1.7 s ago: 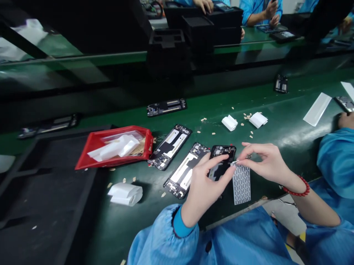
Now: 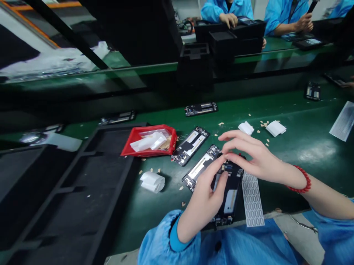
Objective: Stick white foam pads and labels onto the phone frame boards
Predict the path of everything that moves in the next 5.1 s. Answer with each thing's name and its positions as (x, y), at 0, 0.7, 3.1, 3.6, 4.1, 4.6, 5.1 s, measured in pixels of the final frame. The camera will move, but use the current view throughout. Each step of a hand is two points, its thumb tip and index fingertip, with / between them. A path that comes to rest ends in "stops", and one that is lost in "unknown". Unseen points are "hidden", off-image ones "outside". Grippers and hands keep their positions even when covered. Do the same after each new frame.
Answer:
black phone frame board: (228, 190) (218, 195) (165, 204) (165, 204) (157, 199) (153, 199) (156, 199)
left hand: (226, 173)/(230, 153) (221, 181)/(214, 149) (212, 202)/(213, 156) (208, 201)/(213, 158) (196, 199)/(209, 163) (199, 211)/(207, 164) unknown
right hand: (229, 153)/(225, 155) (212, 157)/(217, 164) (214, 203)/(218, 214) (209, 201)/(218, 211) (203, 210)/(197, 218) (197, 208)/(191, 215) (200, 197)/(198, 200)

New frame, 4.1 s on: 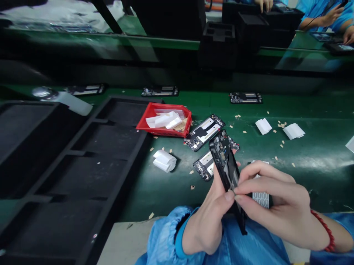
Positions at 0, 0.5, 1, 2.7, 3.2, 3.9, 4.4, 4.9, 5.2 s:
black phone frame board: (228, 177) (225, 176) (230, 176) hidden (229, 86) stops
black phone frame board: (246, 98) (246, 98) (246, 98) (239, 99) (216, 138) (198, 141) (199, 146) (196, 148) (192, 155)
left hand: (228, 185)/(235, 152) (234, 197)/(233, 153) unknown
right hand: (238, 197)/(236, 203) (232, 194)/(229, 200) (231, 184)/(230, 187) (243, 116)/(246, 98) unknown

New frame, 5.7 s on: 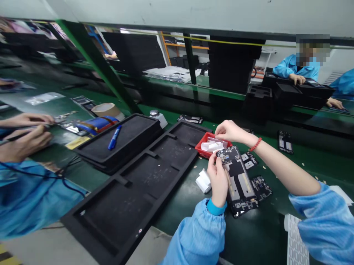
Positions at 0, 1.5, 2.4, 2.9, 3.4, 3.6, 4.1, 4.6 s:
black phone frame board: (237, 181) (244, 186) (245, 185) (244, 186) (291, 140) (301, 146) stops
black phone frame board: (258, 134) (258, 134) (258, 134) (258, 134) (258, 134) (258, 134) (250, 164) (257, 174)
left hand: (218, 154)/(219, 150) (234, 177)/(226, 163) (239, 176)/(230, 162) (233, 165)/(225, 154) (235, 166)/(230, 152) (237, 166)/(232, 153) (240, 163)/(231, 150) (243, 173)/(248, 172)
right hand: (214, 137)/(216, 139) (248, 172)/(249, 181) (258, 171)/(258, 169) (241, 186)/(245, 159) (281, 126)/(284, 122) (264, 132)/(265, 128) (248, 176)/(256, 156) (251, 170)/(248, 169)

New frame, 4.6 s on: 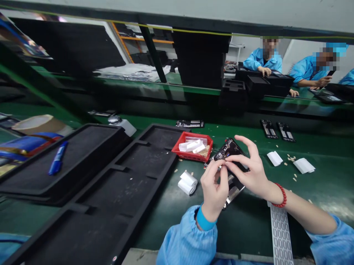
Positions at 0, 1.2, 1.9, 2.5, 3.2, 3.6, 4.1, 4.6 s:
black phone frame board: (232, 163) (229, 178) (226, 177) (224, 173) (225, 168) (227, 170) (239, 165) (253, 182)
strip sheet of labels: (281, 234) (281, 234) (281, 234) (281, 234) (281, 234) (281, 234) (281, 234) (284, 224)
left hand: (222, 166)/(228, 164) (216, 158)/(215, 148) (222, 169)/(216, 157) (218, 173)/(212, 160) (222, 173)/(211, 161) (223, 173)/(212, 158) (236, 168)/(221, 145) (252, 181)/(256, 180)
right hand: (229, 162)/(226, 161) (196, 136)/(198, 138) (231, 168)/(233, 176) (232, 167)/(234, 179) (230, 168)/(233, 179) (237, 164)/(239, 159) (235, 157)/(236, 142) (277, 193)/(274, 191)

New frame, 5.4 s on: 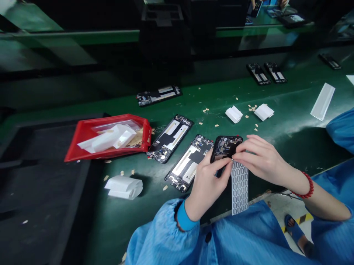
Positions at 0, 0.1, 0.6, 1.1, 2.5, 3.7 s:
black phone frame board: (224, 156) (222, 156) (219, 157) (216, 158) hidden hidden
strip sheet of labels: (240, 186) (239, 186) (235, 188) (235, 187) (195, 238) (195, 238)
right hand: (239, 157)/(234, 159) (238, 157)/(234, 161) (233, 162)/(233, 164) (231, 157)/(229, 157) (179, 199)/(181, 210) (176, 209)/(175, 226)

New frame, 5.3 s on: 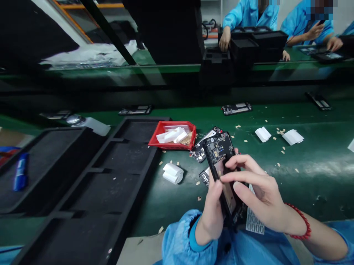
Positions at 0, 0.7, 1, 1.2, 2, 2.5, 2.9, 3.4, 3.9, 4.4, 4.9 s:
black phone frame board: (226, 177) (208, 104) stops
black phone frame board: (237, 109) (236, 107) (236, 106) (228, 106) (205, 154) (205, 158) (208, 163) (203, 168) (183, 170) (181, 167) (179, 166)
left hand: (216, 177)/(226, 158) (190, 145)/(186, 135) (199, 145)/(198, 138) (208, 144)/(205, 136) (205, 155)/(209, 156) (205, 157)/(212, 156) (204, 154)/(208, 156) (190, 149)/(186, 138) (190, 156)/(179, 144) (191, 161)/(176, 147) (194, 162)/(174, 150)
right hand: (232, 185)/(223, 178) (216, 103)/(218, 99) (231, 97)/(232, 91) (225, 114)/(225, 102) (210, 150)/(207, 150) (209, 149)/(209, 152) (212, 154)/(212, 157) (173, 132)/(173, 132) (208, 149)/(206, 151) (200, 155)/(198, 160) (199, 155)/(195, 162)

